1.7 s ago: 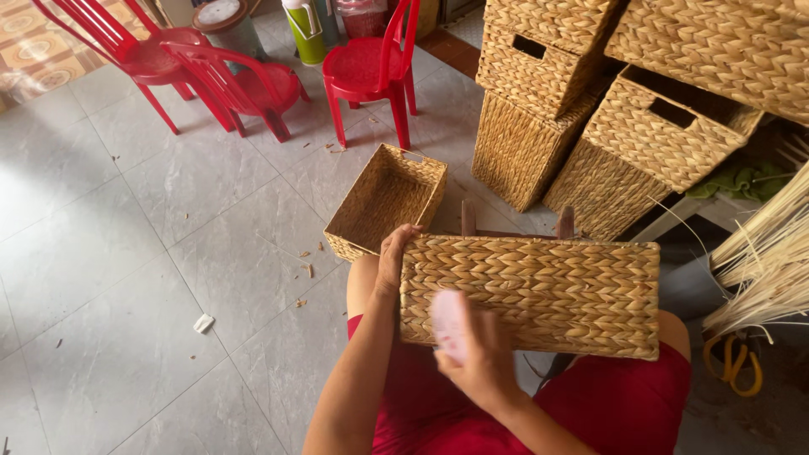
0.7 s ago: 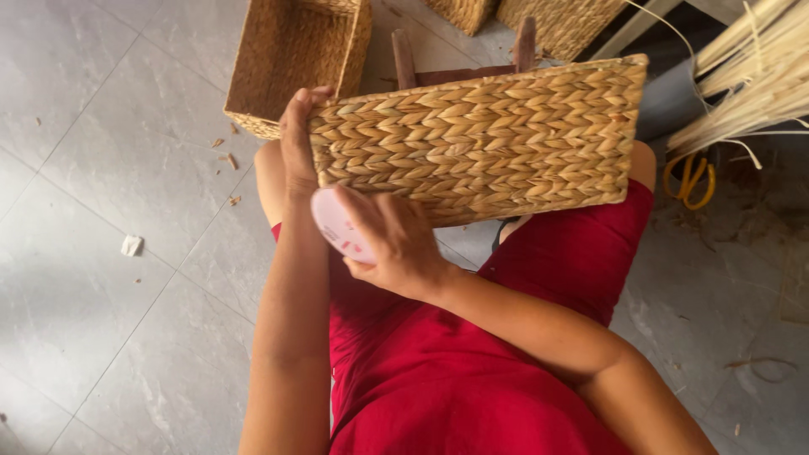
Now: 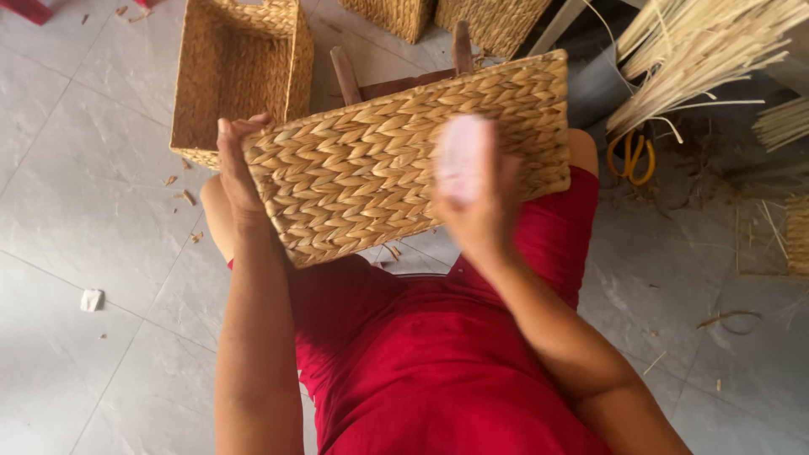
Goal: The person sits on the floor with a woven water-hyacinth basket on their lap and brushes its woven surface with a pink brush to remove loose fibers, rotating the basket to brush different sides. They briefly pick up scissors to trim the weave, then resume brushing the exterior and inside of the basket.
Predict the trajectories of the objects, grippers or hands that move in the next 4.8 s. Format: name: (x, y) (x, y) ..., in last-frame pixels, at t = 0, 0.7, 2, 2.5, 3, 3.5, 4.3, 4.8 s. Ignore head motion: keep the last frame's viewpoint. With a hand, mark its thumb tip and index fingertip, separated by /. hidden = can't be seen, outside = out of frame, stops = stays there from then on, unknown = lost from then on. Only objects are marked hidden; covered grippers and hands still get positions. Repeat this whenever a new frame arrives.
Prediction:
pink oval brush: (464, 159) (566, 102) (279, 194) (580, 120) (297, 246) (570, 157) (570, 163) (486, 165)
left hand: (221, 125)/(257, 134) (223, 123)/(259, 134) (227, 123)/(264, 131) (236, 120)/(272, 127) (222, 122)/(259, 128) (225, 127)/(261, 135) (222, 132)/(260, 144) (226, 115)/(253, 121)
right hand: (451, 189)/(489, 127) (534, 131)/(603, 69) (288, 232)/(280, 152) (546, 150)/(623, 91) (317, 269)/(294, 209) (542, 187)/(608, 128) (540, 186)/(607, 139) (466, 190)/(507, 136)

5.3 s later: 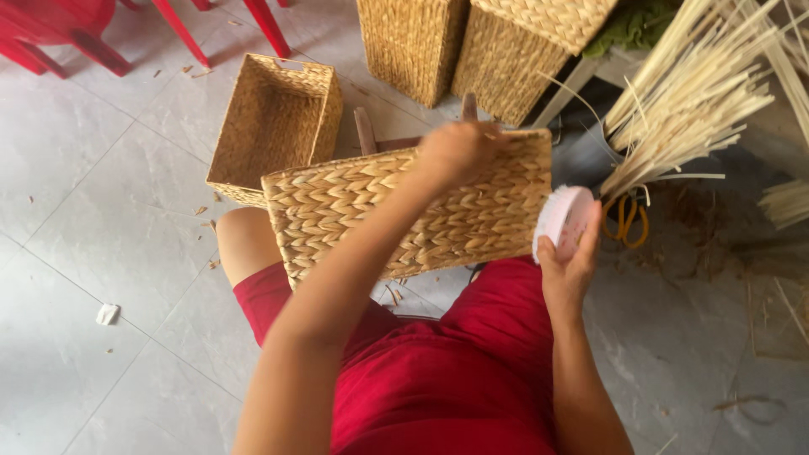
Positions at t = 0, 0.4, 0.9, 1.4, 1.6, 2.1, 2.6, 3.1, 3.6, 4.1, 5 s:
woven water-hyacinth basket: (411, 212) (423, 214) (502, 187) (475, 217) (472, 223) (471, 221) (468, 224) (469, 222) (470, 226) (468, 236) (462, 231)
pink oval brush: (564, 224) (589, 240) (687, 222) (614, 266) (625, 259) (426, 243) (516, 219) (554, 194) (410, 265) (631, 230) (609, 264)
left hand: (502, 139)/(493, 136) (559, 139)/(529, 147) (476, 82)/(466, 119) (403, 159)/(401, 178) (399, 163)/(397, 182) (375, 166)/(371, 189) (383, 160)/(380, 185) (380, 166)/(372, 190) (372, 168)/(367, 195) (373, 176)/(367, 199) (352, 174)/(342, 200)
right hand: (543, 239)/(599, 206) (594, 254)/(614, 212) (701, 252)/(693, 192) (624, 288)/(627, 244) (613, 290)/(670, 233) (414, 268)/(444, 214) (486, 243)/(549, 194) (534, 216)/(590, 168) (394, 298)/(434, 232) (596, 245)/(672, 211) (578, 282)/(647, 254)

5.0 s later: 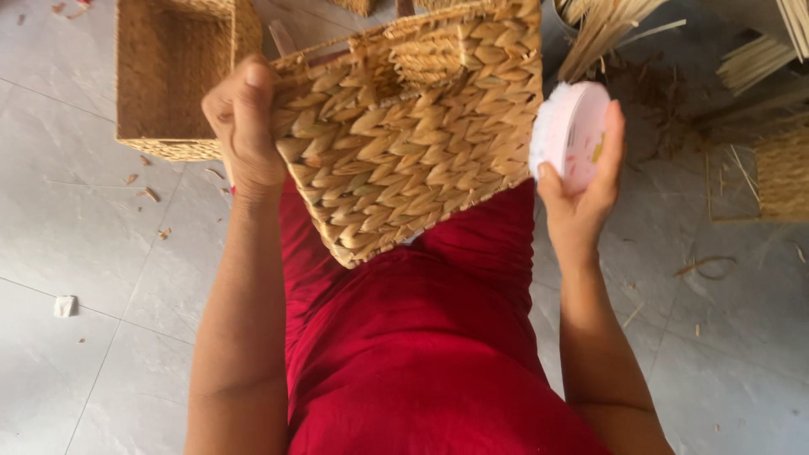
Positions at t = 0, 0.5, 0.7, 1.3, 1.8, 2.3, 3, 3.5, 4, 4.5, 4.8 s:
woven water-hyacinth basket: (407, 126) (401, 117) (404, 128) (410, 110) (413, 125) (407, 109) (415, 112) (422, 125) (319, 91) (322, 91) (369, 92)
pink oval brush: (571, 136) (343, 243) (428, 186) (348, 224) (564, 106) (316, 197) (333, 213) (582, 127) (571, 137) (564, 86) (595, 68)
left hand: (255, 71)/(258, 112) (230, 66)/(240, 115) (236, 64)/(242, 119) (248, 61)/(252, 105) (268, 63)/(274, 104) (248, 65)/(256, 106) (262, 63)/(267, 106) (275, 56)/(278, 100) (54, 43)/(130, 24) (111, 136)/(152, 98) (205, 125)/(234, 109)
right hand: (541, 165)/(610, 115) (352, 275)/(354, 207) (419, 208)/(445, 150) (347, 261)/(361, 186) (535, 131)/(606, 72) (327, 239)/(322, 156) (340, 252)/(352, 169) (557, 154)/(627, 99) (581, 146)/(598, 113) (592, 91)/(557, 79) (622, 78)/(598, 62)

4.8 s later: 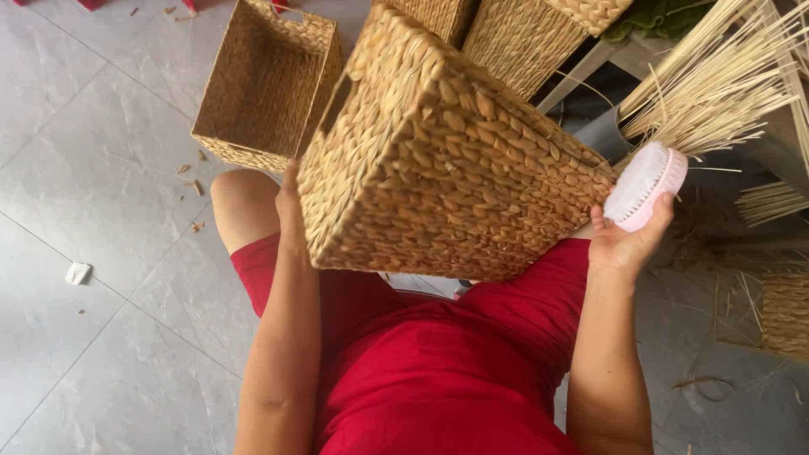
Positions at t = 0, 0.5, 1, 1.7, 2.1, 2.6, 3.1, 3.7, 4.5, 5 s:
pink oval brush: (646, 186) (616, 163) (614, 159) (560, 171) (579, 178) (597, 148) (501, 62) (499, 71) stops
left hand: (292, 152)/(318, 143) (309, 149)/(320, 143) (336, 151)/(321, 115) (351, 142)/(338, 121) (341, 141)/(331, 122) (326, 152)/(316, 131) (334, 151)/(328, 130) (341, 93)/(339, 86) (337, 88)/(329, 88) (334, 94)/(331, 87)
right hand: (671, 202)/(648, 180) (638, 176)/(627, 154) (635, 175)/(625, 154) (568, 172)/(590, 161) (597, 184)/(585, 168) (613, 168)/(612, 140) (512, 68)/(536, 26) (501, 83)/(522, 40) stops

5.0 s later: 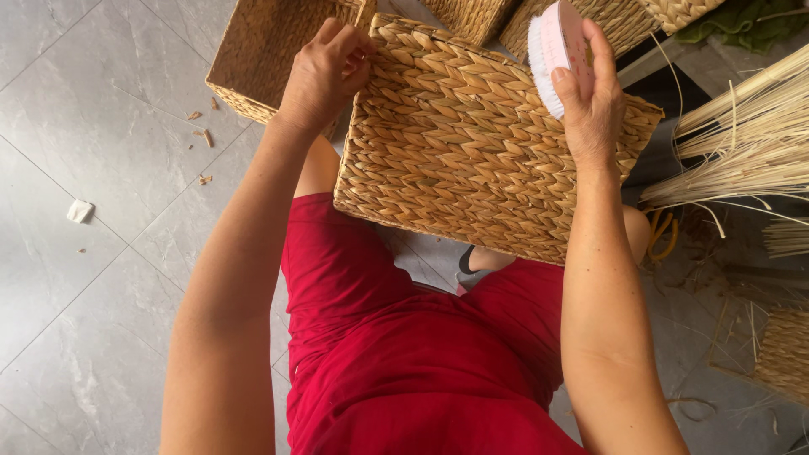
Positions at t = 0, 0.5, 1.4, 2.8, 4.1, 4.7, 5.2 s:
woven water-hyacinth basket: (490, 143) (492, 142) (492, 140) (434, 141) (475, 146) stops
pink oval brush: (559, 59) (561, 58) (560, 57) (479, 182) (491, 180) stops
yellow-handled scissors: (661, 231) (661, 231) (661, 231) (661, 231) (655, 249) (539, 189) (459, 87)
left hand: (370, 59)/(367, 50) (384, 42)/(382, 42) (387, 54)/(378, 42) (331, 57)/(327, 64) (353, 44)/(352, 46) (363, 44)/(359, 47) (369, 47)/(362, 50)
right hand: (557, 77)/(590, 25) (561, 75)/(593, 24) (559, 75)/(593, 22) (443, 211)/(493, 161) (662, 229)/(683, 226) (529, 203)/(557, 164) (448, 114)/(448, 68)

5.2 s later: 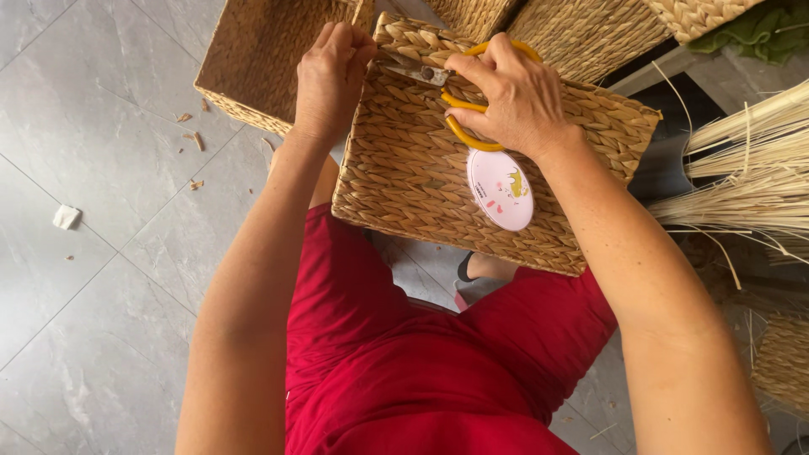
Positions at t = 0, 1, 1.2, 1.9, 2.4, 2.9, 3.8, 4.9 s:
woven water-hyacinth basket: (487, 149) (484, 150) (471, 156) (464, 156) (481, 159) stops
pink oval brush: (501, 187) (501, 187) (501, 187) (501, 187) (489, 189) (386, 207) (488, 197) (631, 157)
yellow-handled scissors: (465, 88) (652, 263) (657, 311) (647, 232) (668, 252) stops
left hand: (369, 45)/(362, 48) (350, 97)/(352, 72) (354, 109)/(355, 75) (351, 102)/(348, 66) (358, 102)/(357, 66) (360, 111)/(362, 78) (356, 117)/(355, 84) (361, 119)/(362, 87)
right hand: (453, 116)/(454, 68) (637, 258)/(669, 238) (648, 305)/(669, 298) (654, 230)/(678, 216) (460, 215)/(500, 166) (371, 234)/(396, 183) (463, 215)/(498, 172) (591, 162)/(669, 136)

